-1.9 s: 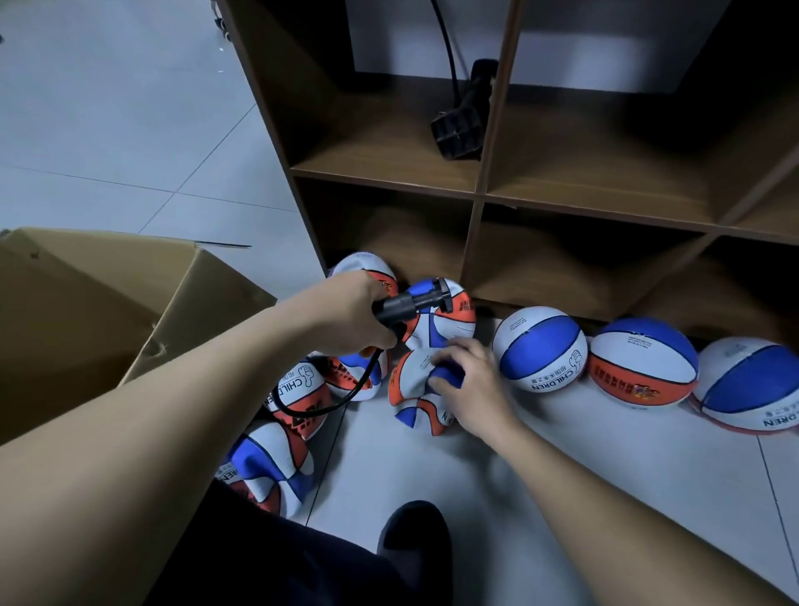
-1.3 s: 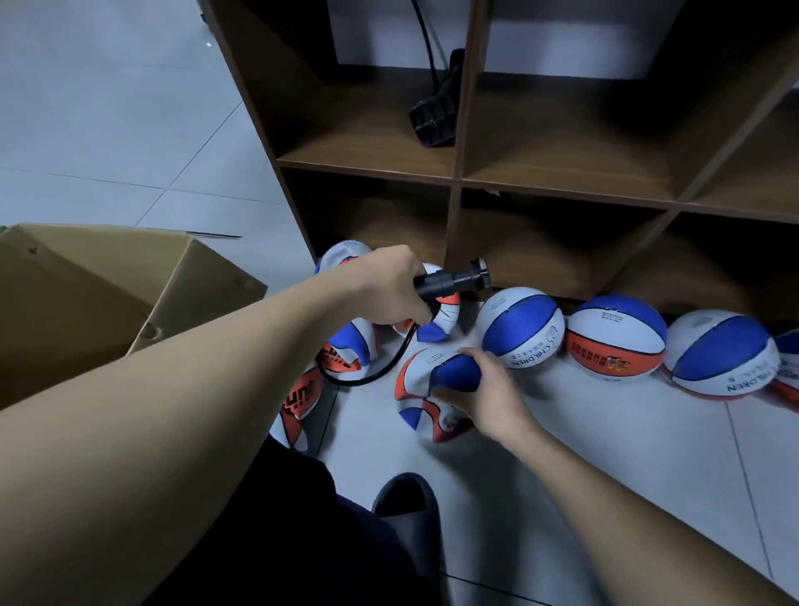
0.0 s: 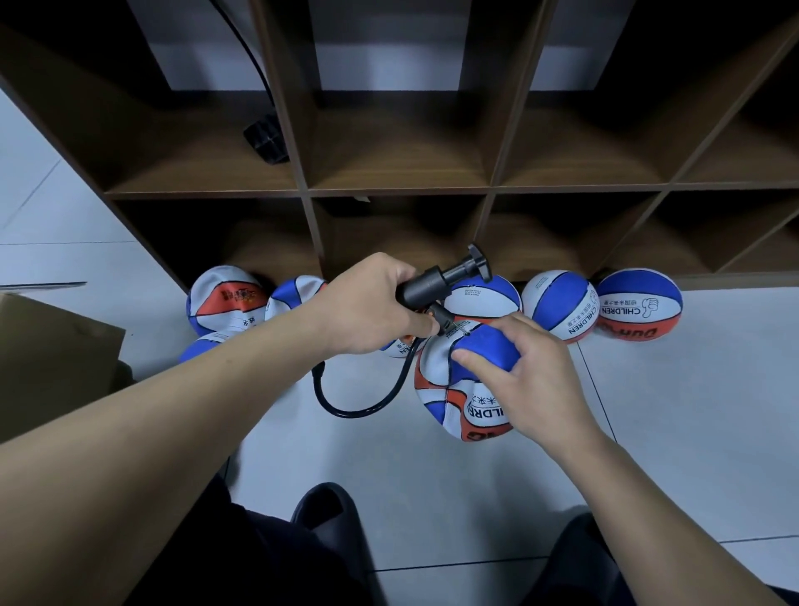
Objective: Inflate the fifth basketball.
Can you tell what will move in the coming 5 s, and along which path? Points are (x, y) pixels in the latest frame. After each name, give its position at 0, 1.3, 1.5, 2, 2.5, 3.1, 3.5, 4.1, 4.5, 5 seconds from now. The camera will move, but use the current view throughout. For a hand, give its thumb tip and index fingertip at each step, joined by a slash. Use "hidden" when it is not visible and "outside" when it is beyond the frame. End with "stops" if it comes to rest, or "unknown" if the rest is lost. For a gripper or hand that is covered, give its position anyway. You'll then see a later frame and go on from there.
black hand pump with hose: (412, 295) (435, 336) (433, 337) (408, 326) (420, 351) (402, 368) (419, 378) (416, 372) (414, 372) (423, 380)
blue, white and orange basketball: (469, 381) (478, 414) (465, 427) (435, 439) (448, 480) stops
left hand: (433, 328)/(408, 318) (439, 361)/(436, 361) (437, 359)/(421, 359) (421, 349)/(403, 341) (423, 369)/(404, 364) (400, 382)/(375, 378) (422, 382)/(398, 383) (414, 378)/(391, 377) (411, 373)/(390, 377) (424, 384)/(403, 383)
right hand: (460, 351)/(480, 343) (452, 372)/(478, 361) (447, 373)/(468, 357) (439, 429)/(450, 423) (489, 354)/(476, 368) (527, 368)/(533, 377) (495, 348)/(500, 384) (503, 349)/(510, 368) (511, 351)/(516, 382) (468, 354)/(471, 383)

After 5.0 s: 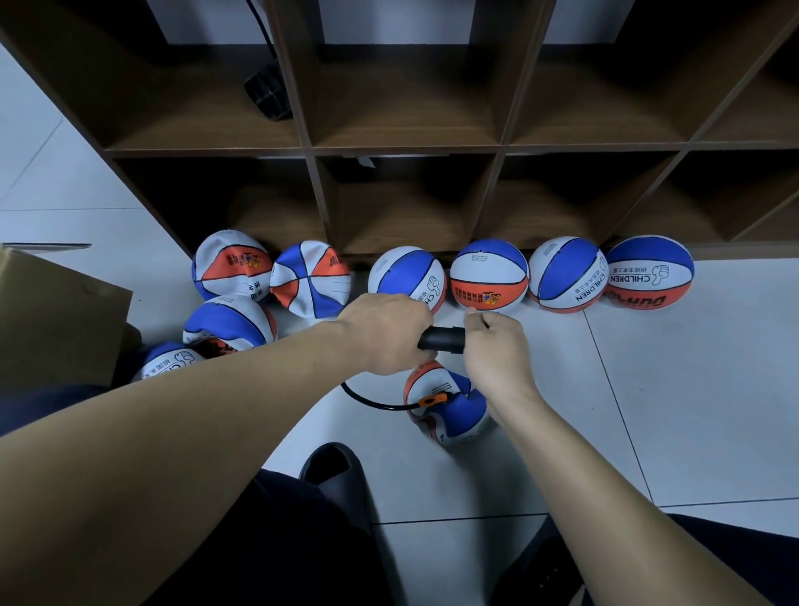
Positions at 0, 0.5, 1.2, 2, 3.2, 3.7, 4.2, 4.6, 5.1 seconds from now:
right hand: (475, 314)/(476, 341) (524, 315)/(530, 335) (487, 308)/(489, 339) (483, 301)/(478, 332) (485, 306)/(476, 332) (506, 307)/(521, 329) (509, 302)/(509, 331) (476, 317)/(476, 342) (537, 323)/(548, 328)

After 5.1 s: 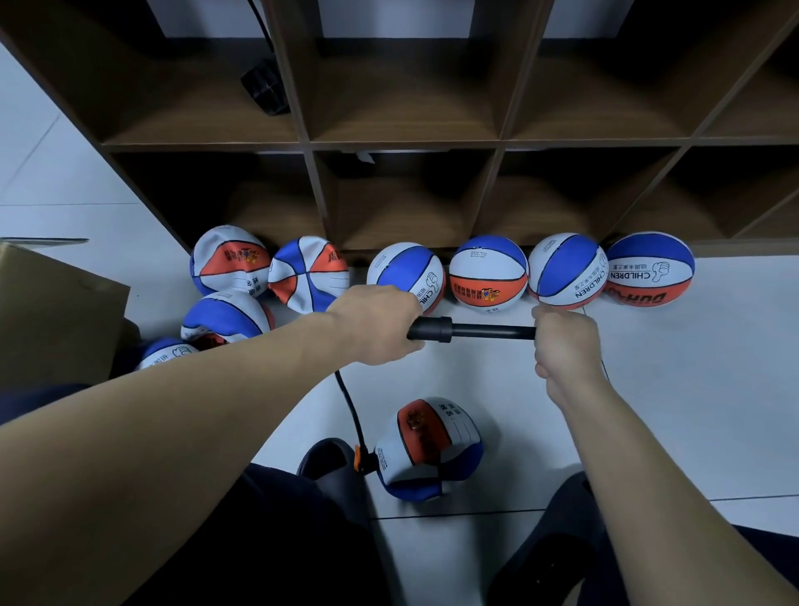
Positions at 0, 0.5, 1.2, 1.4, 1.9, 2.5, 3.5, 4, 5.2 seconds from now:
left hand: (418, 333)/(399, 332) (432, 337)/(408, 337) (420, 334)/(397, 335) (425, 333)/(402, 335) (437, 340)/(415, 337) (426, 332)/(403, 335) (419, 330)/(397, 332) (431, 338)/(409, 339) (433, 337)/(414, 337)
right hand: (535, 320)/(546, 324) (478, 308)/(474, 336) (524, 320)/(542, 335) (504, 309)/(516, 334) (478, 302)/(487, 327) (507, 302)/(517, 327) (529, 303)/(536, 329) (480, 308)/(476, 340) (480, 302)/(475, 333)

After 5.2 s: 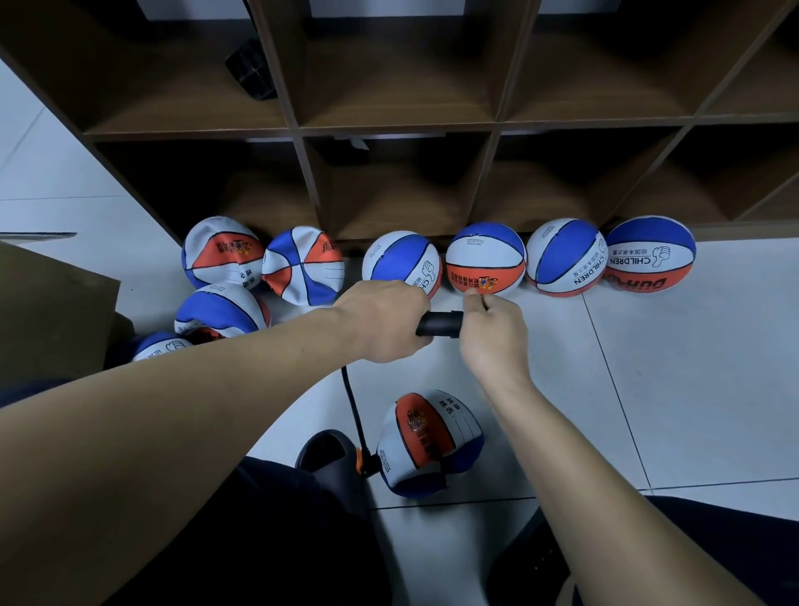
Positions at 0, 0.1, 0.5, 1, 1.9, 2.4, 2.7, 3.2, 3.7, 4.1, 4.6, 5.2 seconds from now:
left hand: (429, 327)/(409, 328) (429, 327)/(408, 327) (416, 323)/(394, 321) (419, 322)/(398, 324) (416, 318)/(395, 320) (426, 329)/(405, 328) (416, 323)/(391, 319) (423, 325)/(400, 328) (423, 329)/(401, 327) (414, 324)/(393, 325) (433, 335)/(413, 332) (419, 320)/(393, 321)
right hand: (476, 290)/(471, 323) (474, 289)/(479, 321) (549, 288)/(563, 308) (492, 295)/(495, 325) (525, 293)/(530, 318) (472, 297)/(470, 325) (535, 286)/(544, 307) (498, 295)/(500, 325) (483, 291)/(506, 322) (505, 306)/(523, 327) (473, 299)/(476, 324) (517, 296)/(529, 316)

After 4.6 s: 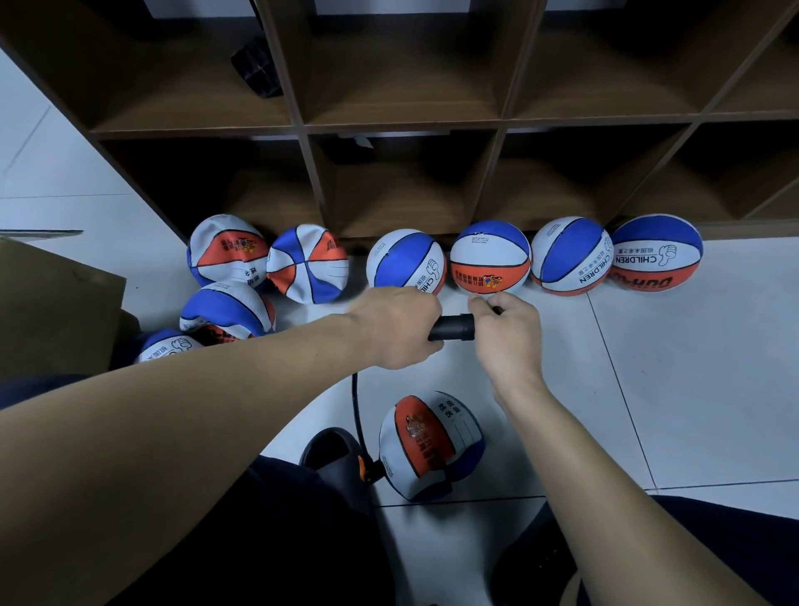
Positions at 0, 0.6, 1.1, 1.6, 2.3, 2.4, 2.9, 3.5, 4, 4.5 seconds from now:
black hand pump with hose: (439, 329) (427, 314) (440, 320) (424, 315) (438, 321) (436, 315) (429, 315) (436, 317) (428, 316) (443, 322)
left hand: (438, 334)/(417, 331) (424, 318)/(398, 320) (440, 329)/(417, 325) (421, 323)/(398, 321) (439, 329)/(418, 327) (436, 325)/(412, 322) (427, 318)/(404, 320) (434, 327)/(412, 322) (426, 320)/(405, 322) (444, 334)/(420, 330)
right hand: (478, 298)/(481, 322) (522, 295)/(534, 314) (480, 293)/(487, 316) (530, 298)/(542, 320) (479, 292)/(487, 314) (498, 286)/(507, 312) (507, 299)/(523, 319) (499, 293)/(510, 316) (506, 299)/(525, 319) (486, 295)/(493, 316)

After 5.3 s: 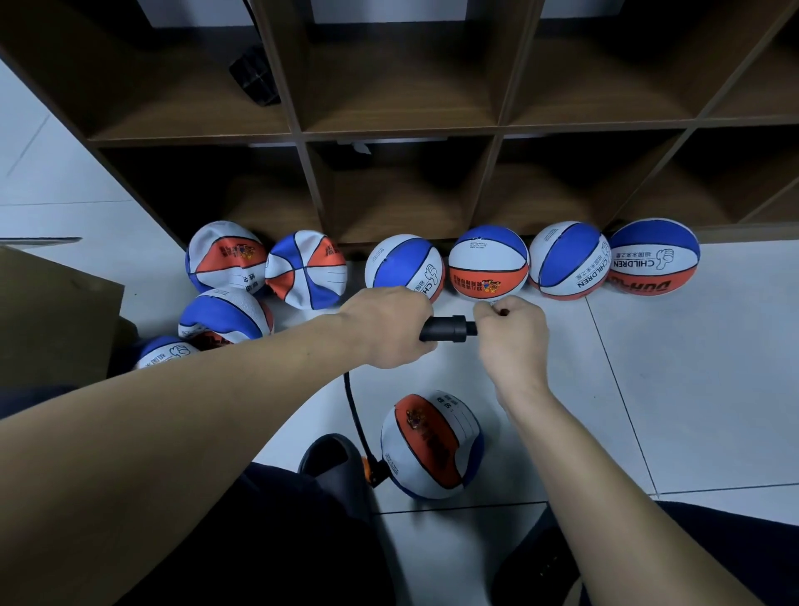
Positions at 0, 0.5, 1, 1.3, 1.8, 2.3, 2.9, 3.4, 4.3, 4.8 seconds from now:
black hand pump with hose: (432, 330) (428, 324) (434, 328) (436, 333) (428, 324) (434, 329) (420, 317) (431, 331) (417, 323) (434, 333)
left hand: (430, 334)/(409, 335) (428, 340)/(402, 334) (431, 334)/(410, 334) (434, 339)/(413, 337) (423, 330)/(402, 329) (431, 333)/(411, 333) (418, 328)/(396, 325) (430, 335)/(409, 334) (415, 326)/(395, 328) (435, 339)/(411, 339)
right hand: (484, 308)/(494, 328) (511, 301)/(526, 320) (495, 306)/(509, 325) (475, 310)/(481, 330) (534, 316)/(554, 318) (485, 309)/(497, 328) (534, 312)/(551, 314) (486, 311)/(499, 331) (512, 311)/(532, 328) (477, 309)/(481, 328)

